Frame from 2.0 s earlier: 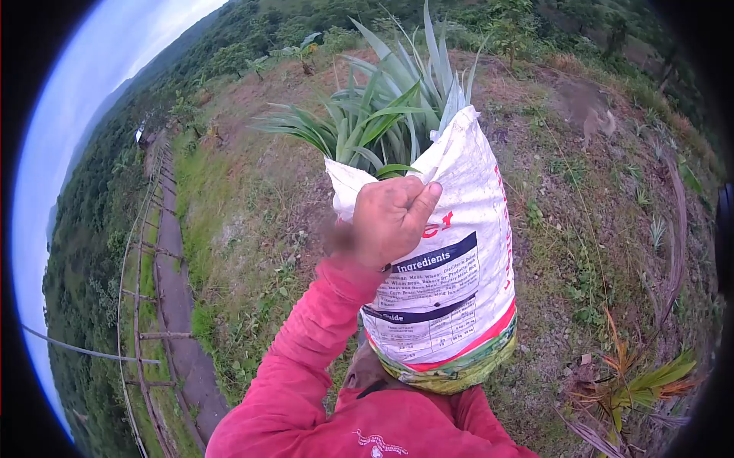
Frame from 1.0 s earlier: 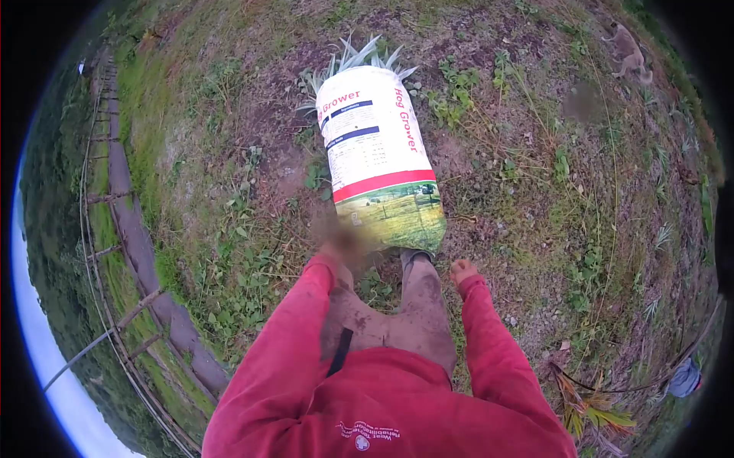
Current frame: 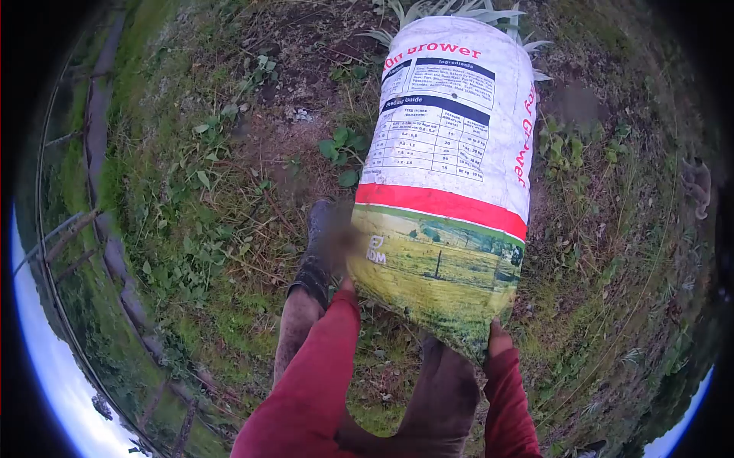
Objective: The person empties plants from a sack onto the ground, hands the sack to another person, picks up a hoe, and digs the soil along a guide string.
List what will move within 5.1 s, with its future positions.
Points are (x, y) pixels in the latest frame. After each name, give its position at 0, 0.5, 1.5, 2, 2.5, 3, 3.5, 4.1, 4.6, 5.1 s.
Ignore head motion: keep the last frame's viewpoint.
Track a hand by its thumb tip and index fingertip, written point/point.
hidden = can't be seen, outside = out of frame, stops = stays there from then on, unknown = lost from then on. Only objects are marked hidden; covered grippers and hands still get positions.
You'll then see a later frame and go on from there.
white and green feed sack: (447, 177) (363, 216) outside (243, 439) outside outside outside outside outside outside
bunch of spiky pineapple plants: (453, 14) (470, 15) (401, 421) stops
left hand: (349, 257)/(360, 268) (159, 372)/(173, 365) unknown
right hand: (495, 320)/(488, 328) outside unknown

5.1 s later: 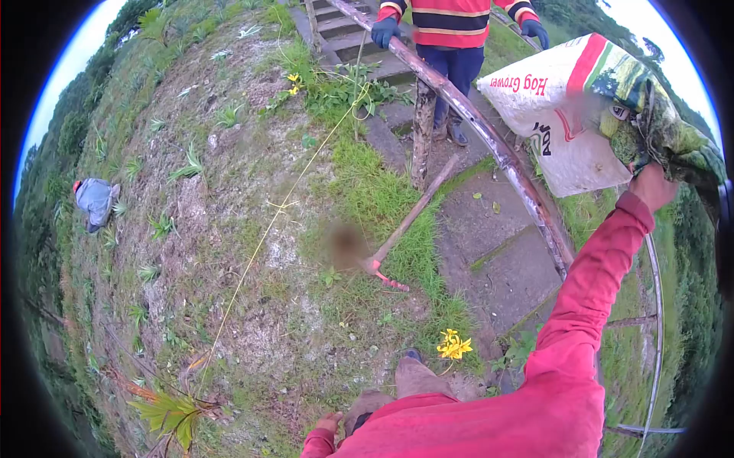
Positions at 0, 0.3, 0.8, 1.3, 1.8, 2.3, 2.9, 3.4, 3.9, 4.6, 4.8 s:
white and green feed sack: (591, 109) (545, 97) (487, 84) (384, 13) (384, 13) (384, 13) (384, 13) (384, 13) hidden hidden hidden
red-headed hoe with wooden handle: (411, 218) (411, 218) (411, 218) (411, 218) (398, 241) (400, 239) (367, 283) (288, 286) (237, 309) (290, 137) (313, 213)
left hand: (343, 414)/(338, 416) (335, 379)/(324, 377) (346, 313)/(312, 307) (331, 275)/(298, 273) (307, 273)/(282, 274) (313, 294)/(290, 301) (278, 348)/(270, 347) (270, 310)/(280, 319) (237, 284)/(238, 286) (275, 101)/(274, 94) (316, 217)/(315, 214)
right hand: (654, 154)/(664, 146) (576, 61)/(587, 55) (495, 28)/(507, 20) (377, 210)/(375, 206) (403, 225)/(406, 227) (397, 235)/(400, 233) (385, 292)/(391, 295) (291, 339)/(312, 328) (290, 412)/(309, 403) (292, 210)/(302, 206) (290, 297)/(300, 299)

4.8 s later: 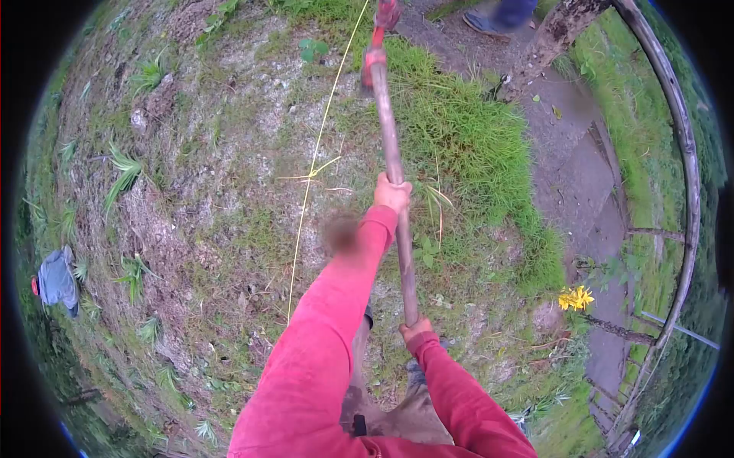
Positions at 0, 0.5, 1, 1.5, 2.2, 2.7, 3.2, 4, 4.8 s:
red-headed hoe with wooden handle: (395, 177) (385, 203) (409, 126) (394, 197) (391, 205) (382, 193) (485, 192) (348, 343) (348, 313)
left hand: (407, 184)/(395, 176) (400, 211)/(393, 206) (421, 137)/(409, 128) (407, 216)/(393, 209) (396, 219)/(383, 210) (394, 195)/(383, 195) (495, 269)/(453, 222) (363, 333)/(353, 329) (358, 308)/(349, 301)
right hand: (402, 325)/(413, 317) (388, 345)/(405, 335) (394, 299)/(402, 291) (391, 367)/(401, 356) (396, 374)/(405, 367) (381, 348)/(387, 343) (405, 380)/(412, 375) (350, 449)/(361, 438) (343, 422)/(350, 415)

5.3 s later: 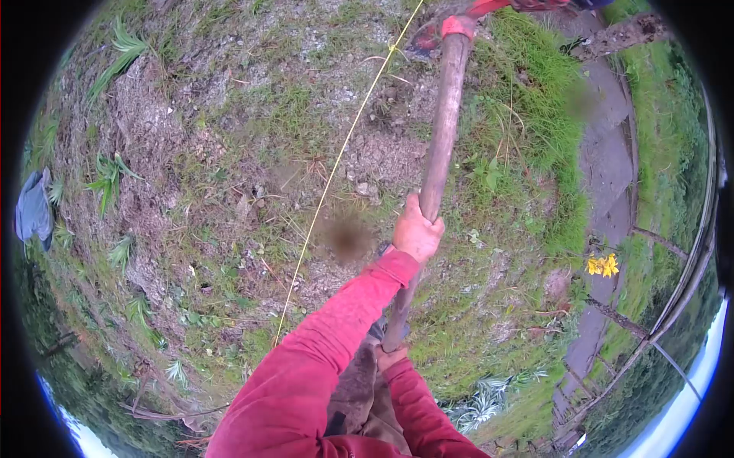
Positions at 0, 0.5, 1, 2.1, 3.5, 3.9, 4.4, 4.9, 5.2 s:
red-headed hoe with wooden handle: (434, 183) (406, 238) (422, 197) (493, 362) (339, 331) (348, 350) (379, 308) (339, 334) (347, 357)
left hand: (437, 218)/(416, 202) (416, 237)/(406, 232) (430, 226)/(412, 209) (438, 419)/(426, 398) (350, 334)/(347, 329) (354, 367)/(344, 359) (366, 350)/(354, 329) (353, 335)/(349, 334) (351, 381)/(341, 369)
right hand: (375, 348)/(379, 343) (385, 388)/(388, 378) (379, 347)/(384, 340) (358, 383)/(364, 372) (336, 426)/(340, 424) (337, 440)/(342, 437) (336, 383)/(338, 381) (329, 426)/(331, 424) (325, 433)/(328, 432)

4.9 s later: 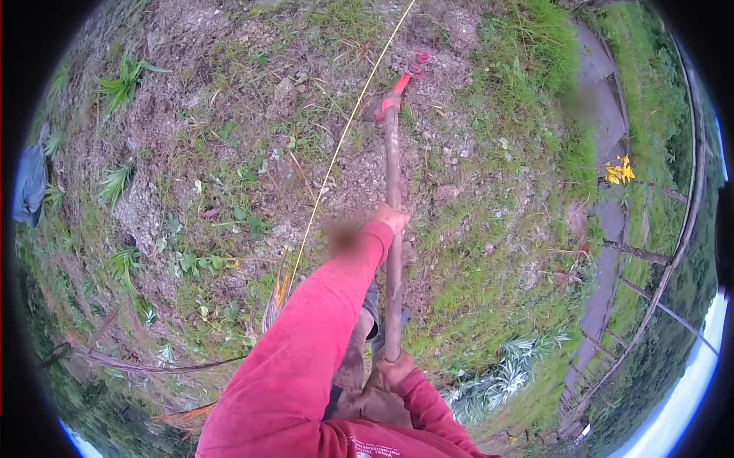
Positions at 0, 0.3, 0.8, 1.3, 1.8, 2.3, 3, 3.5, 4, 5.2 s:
red-headed hoe with wooden handle: (393, 212) (401, 251) (404, 190) (400, 251) (389, 233) (431, 319) (448, 344) (478, 375) (465, 367) (458, 379)
left hand: (408, 218)/(402, 219) (408, 283)/(394, 269) (411, 215)/(398, 200) (409, 287)/(394, 269) (401, 241)/(388, 236) (338, 357)/(330, 342) unknown
right hand: (379, 364)/(380, 361) (366, 386)/(369, 386) (369, 321)/(371, 320) (368, 387)/(372, 386) (373, 367)/(374, 366) (422, 371)/(414, 367) (453, 364)/(435, 363) (493, 388)/(482, 387) (460, 386)/(454, 387) (443, 403)/(435, 403)

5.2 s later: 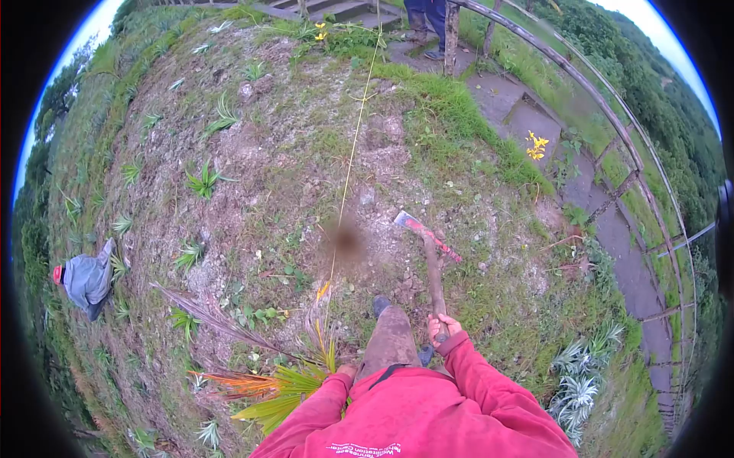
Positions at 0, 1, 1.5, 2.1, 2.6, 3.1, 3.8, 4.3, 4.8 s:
red-headed hoe with wooden handle: (435, 281) (433, 285) (420, 281) (397, 347) (386, 254) (363, 328) (364, 335) (362, 329) (361, 325)
left hand: (360, 370)/(357, 369) (370, 369)/(369, 369) (364, 377)/(361, 376) (417, 365)/(413, 369) (392, 291)/(381, 270) (370, 342)/(364, 337) (374, 367)/(369, 357) unknown
right hand: (441, 316)/(433, 317) (455, 310)/(441, 312) (438, 306)/(429, 307) (408, 431)/(425, 414) (369, 369)/(385, 361) (360, 401)/(368, 394) (360, 417)/(367, 408) unknown

